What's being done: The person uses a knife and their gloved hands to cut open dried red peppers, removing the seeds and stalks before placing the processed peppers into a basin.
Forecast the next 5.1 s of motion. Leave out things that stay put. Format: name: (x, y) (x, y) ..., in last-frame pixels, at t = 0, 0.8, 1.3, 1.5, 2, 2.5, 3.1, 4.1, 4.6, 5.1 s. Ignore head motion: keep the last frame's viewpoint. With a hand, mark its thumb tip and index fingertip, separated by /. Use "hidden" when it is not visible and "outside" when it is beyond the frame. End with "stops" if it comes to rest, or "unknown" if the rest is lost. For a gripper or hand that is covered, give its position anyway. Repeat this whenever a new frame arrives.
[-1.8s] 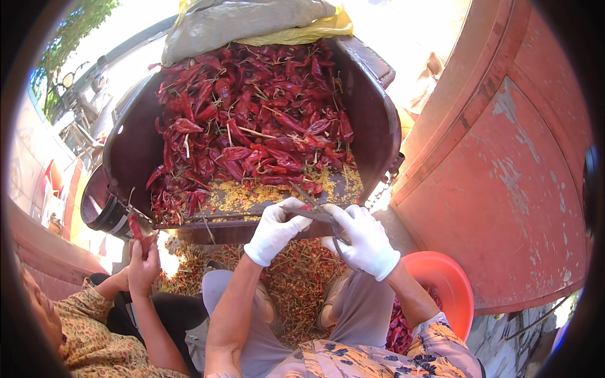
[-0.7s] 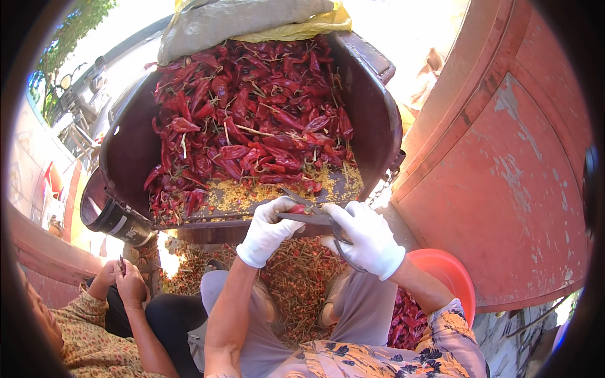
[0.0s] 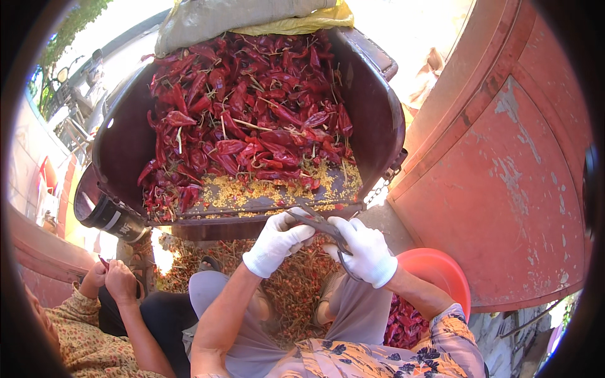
dark metal scissors: (328, 230) (321, 138) (319, 144) stops
bunch of dried red peppers: (295, 225) (257, 192) (246, 194) (255, 196) (286, 195) (277, 194) (235, 190) (287, 192) (294, 191) (283, 194)
left hand: (311, 227)/(313, 223) (272, 194)/(277, 189) (270, 188)/(267, 194) (278, 192)/(277, 181) (305, 196)/(297, 180) (293, 196)/(296, 194) (249, 180)/(256, 182) (301, 187)/(287, 185) (308, 187)/(300, 175) (300, 198)/(299, 202)
right hand: (330, 251)/(332, 221) (326, 159)/(335, 135) (304, 192)/(307, 178) (312, 184)/(312, 177) (308, 185)/(304, 186) (306, 187)/(303, 195) (312, 177)/(314, 170) (313, 177)/(312, 178) (313, 182)/(315, 173) (313, 182)/(307, 185)

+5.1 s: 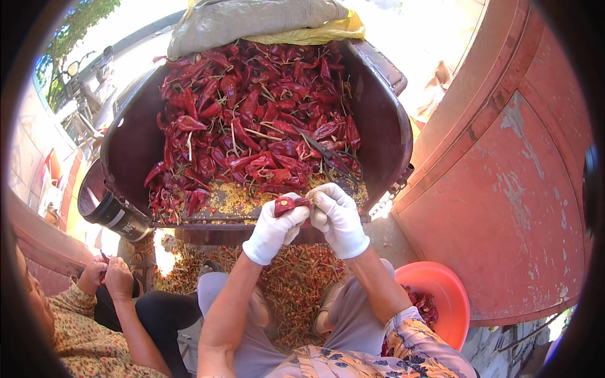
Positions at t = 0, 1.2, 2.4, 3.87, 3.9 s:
dark metal scissors: (328, 156) (328, 156) (328, 156) (336, 189) (327, 199)
bunch of dried red peppers: (289, 204) (258, 195) (266, 204) (247, 200) (248, 200)
left hand: (306, 208)/(305, 212) (273, 192)/(275, 189) (288, 203)/(286, 192) (266, 197)/(267, 190) (268, 198)/(269, 191)
right hand: (319, 193)/(313, 196) (301, 182)/(307, 169) (330, 175)/(330, 165) (324, 197)/(323, 165) (319, 206)/(316, 174)

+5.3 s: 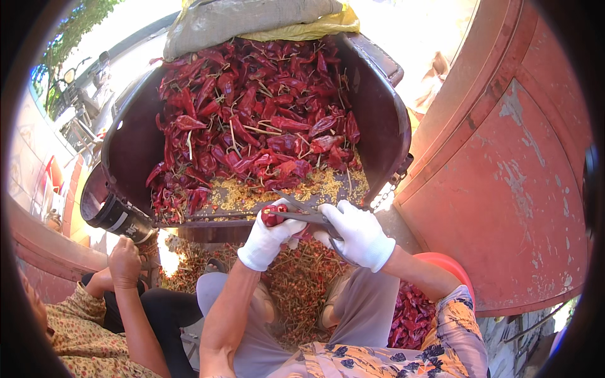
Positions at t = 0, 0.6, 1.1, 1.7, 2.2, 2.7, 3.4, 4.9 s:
dark metal scissors: (320, 219) (345, 211) (331, 143) (333, 149) stops
bunch of dried red peppers: (274, 215) (270, 208) (241, 197) (253, 194) (256, 197) (267, 194) (217, 195) (260, 202)
left hand: (304, 221)/(301, 215) (294, 218)/(285, 202) (253, 188)/(253, 184) (272, 185)/(260, 165) (279, 190)/(277, 182) (287, 192)/(275, 178) (222, 181)/(224, 180) (286, 199)/(285, 196)
right hand: (321, 237)/(324, 212) (340, 222)/(334, 210) (335, 164)/(341, 149) (296, 159)/(292, 159) (286, 180)/(285, 176) (290, 175)/(288, 176) (283, 206)/(275, 211) (286, 191)/(285, 187)

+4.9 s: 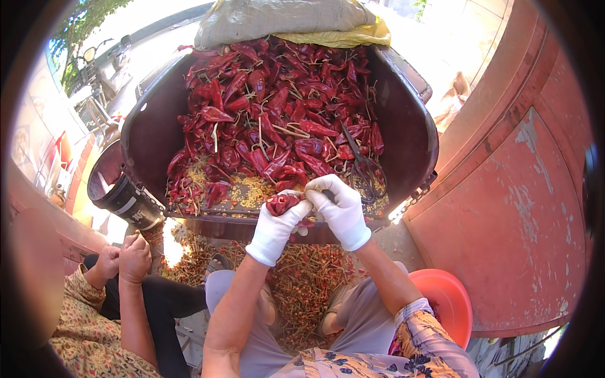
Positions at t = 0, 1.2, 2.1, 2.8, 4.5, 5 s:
bunch of dried red peppers: (284, 203) (247, 196) (301, 209) (286, 207) (258, 195) (264, 194)
wrinkled bright red pepper: hidden hidden hidden hidden (301, 171) (290, 187)
left hand: (310, 202)/(308, 199) (253, 184)/(254, 186) (307, 205)/(301, 200) (306, 211)/(306, 210) (270, 190)/(275, 185) (279, 190)/(282, 183)
right hand: (311, 195)/(310, 190) (319, 204)/(317, 201) (325, 195)/(326, 186) (320, 192)/(315, 195) (316, 176)/(318, 173) (291, 215)/(290, 207)

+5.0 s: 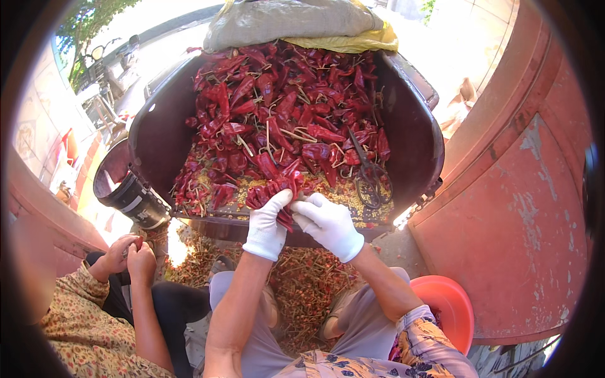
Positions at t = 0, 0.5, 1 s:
bunch of dried red peppers: (270, 198) (283, 203) (287, 205)
wrinkled bright red pepper: (296, 191) (307, 198) (305, 199)
left hand: (285, 193)/(288, 187) (297, 204)/(300, 191) (307, 206)/(306, 195)
right hand: (297, 218)/(296, 211) (321, 191)/(317, 186) (317, 202)/(322, 197)

